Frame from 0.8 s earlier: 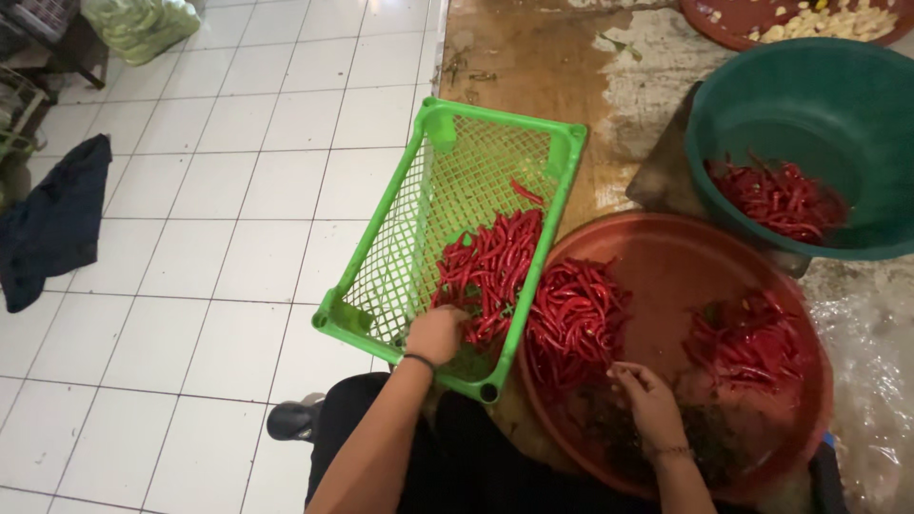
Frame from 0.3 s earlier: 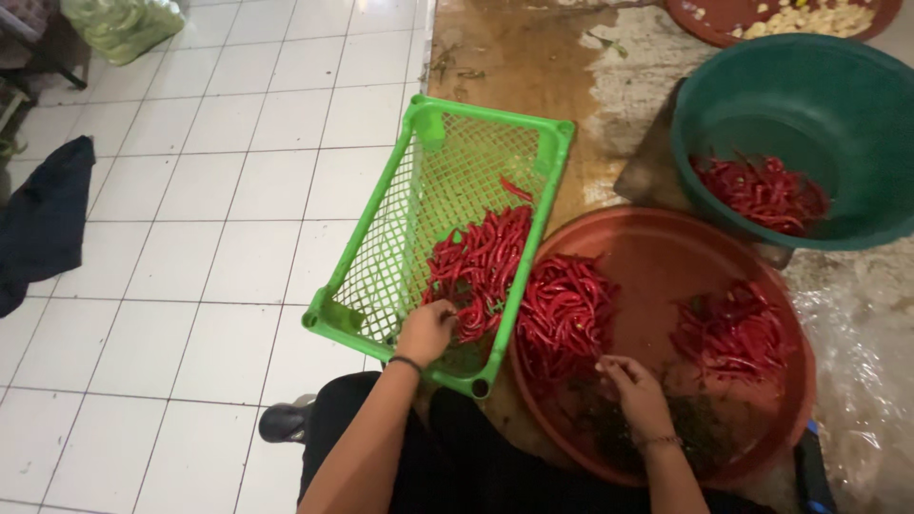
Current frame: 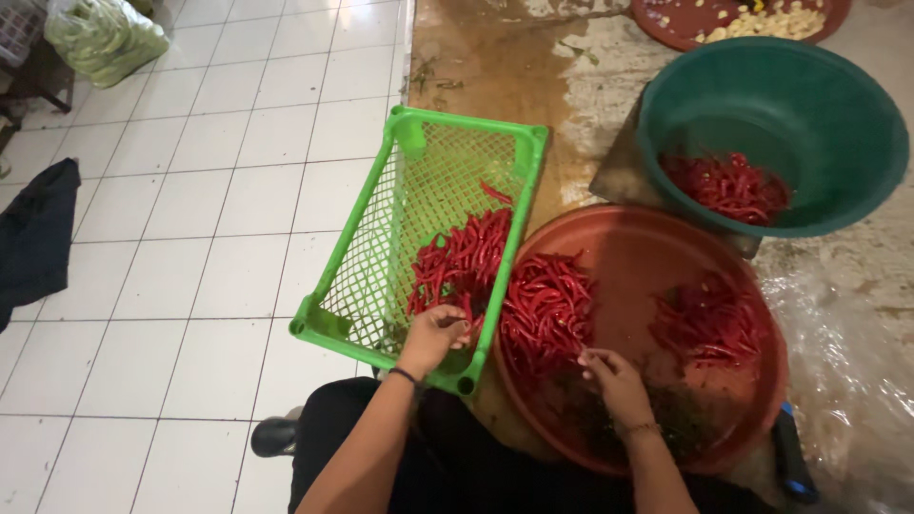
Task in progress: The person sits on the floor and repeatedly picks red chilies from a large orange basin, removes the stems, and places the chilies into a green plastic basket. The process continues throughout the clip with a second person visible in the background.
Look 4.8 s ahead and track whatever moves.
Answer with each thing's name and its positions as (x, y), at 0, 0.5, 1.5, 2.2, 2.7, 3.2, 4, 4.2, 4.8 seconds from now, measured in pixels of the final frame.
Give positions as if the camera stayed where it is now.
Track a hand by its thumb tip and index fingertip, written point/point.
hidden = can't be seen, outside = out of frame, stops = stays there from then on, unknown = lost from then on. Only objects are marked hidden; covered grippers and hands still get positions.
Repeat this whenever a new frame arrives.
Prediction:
red chili: (467, 311) (516, 332) hidden hidden hidden hidden hidden hidden hidden
red chili: hidden hidden hidden (476, 305) (515, 333) hidden hidden hidden hidden
left hand: (472, 317)/(472, 313) (517, 327)/(504, 322) (468, 313)/(454, 312) (475, 300)/(476, 297) (524, 319)/(515, 321) (463, 278)/(464, 278) (470, 310)/(456, 304) (465, 300)/(457, 294) (488, 338)/(480, 329)
right hand: (583, 351)/(577, 349) (584, 353)/(577, 352) (593, 360)/(583, 361) (580, 348)/(573, 344) (574, 346)/(567, 344) (578, 357)/(572, 353) (573, 375)/(558, 363) (571, 371)/(557, 361) (556, 362)/(545, 349)

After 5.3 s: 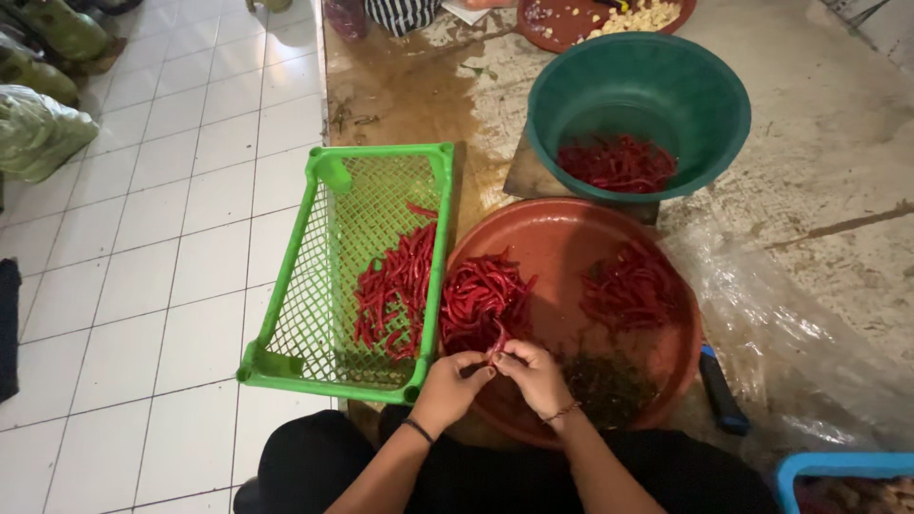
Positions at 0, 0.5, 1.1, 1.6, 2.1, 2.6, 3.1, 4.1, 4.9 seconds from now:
left hand: (491, 373)/(487, 361) (489, 382)/(478, 370) (392, 385)/(374, 361) (367, 360)/(358, 343) (378, 364)/(372, 349) (400, 364)/(397, 353) (414, 375)/(415, 363) (380, 371)/(378, 355) (394, 369)/(388, 353)
right hand: (496, 353)/(489, 357) (494, 355)/(487, 357) (512, 364)/(532, 367) (450, 307)/(456, 299) (420, 338)/(418, 337) (413, 368)/(415, 355) (422, 379)/(424, 372) (447, 309)/(443, 300) (416, 311)/(412, 313)

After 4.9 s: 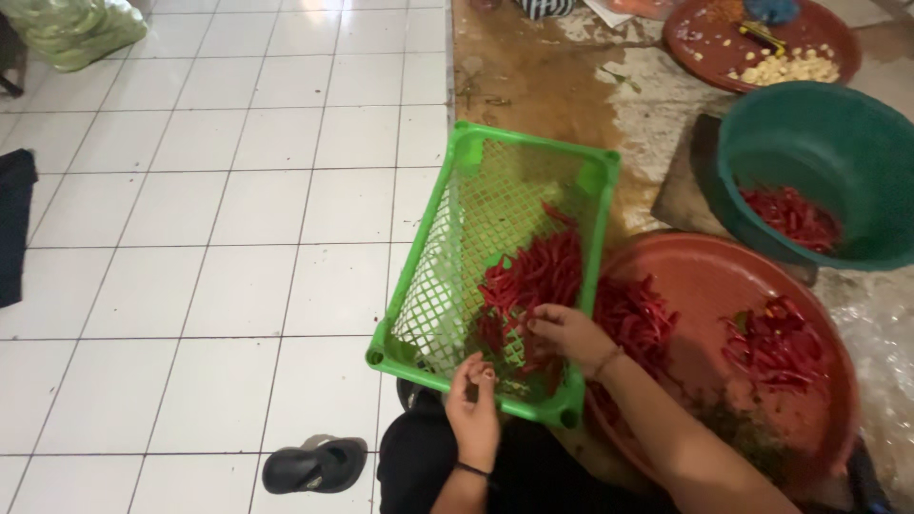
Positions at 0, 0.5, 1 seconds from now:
red chili: (530, 338) (517, 354) (524, 361)
left hand: (488, 370)/(480, 351) (511, 373)/(511, 365) (517, 380)/(516, 371)
right hand: (525, 316)/(517, 316) (516, 358)/(510, 356) (530, 348)/(520, 350)

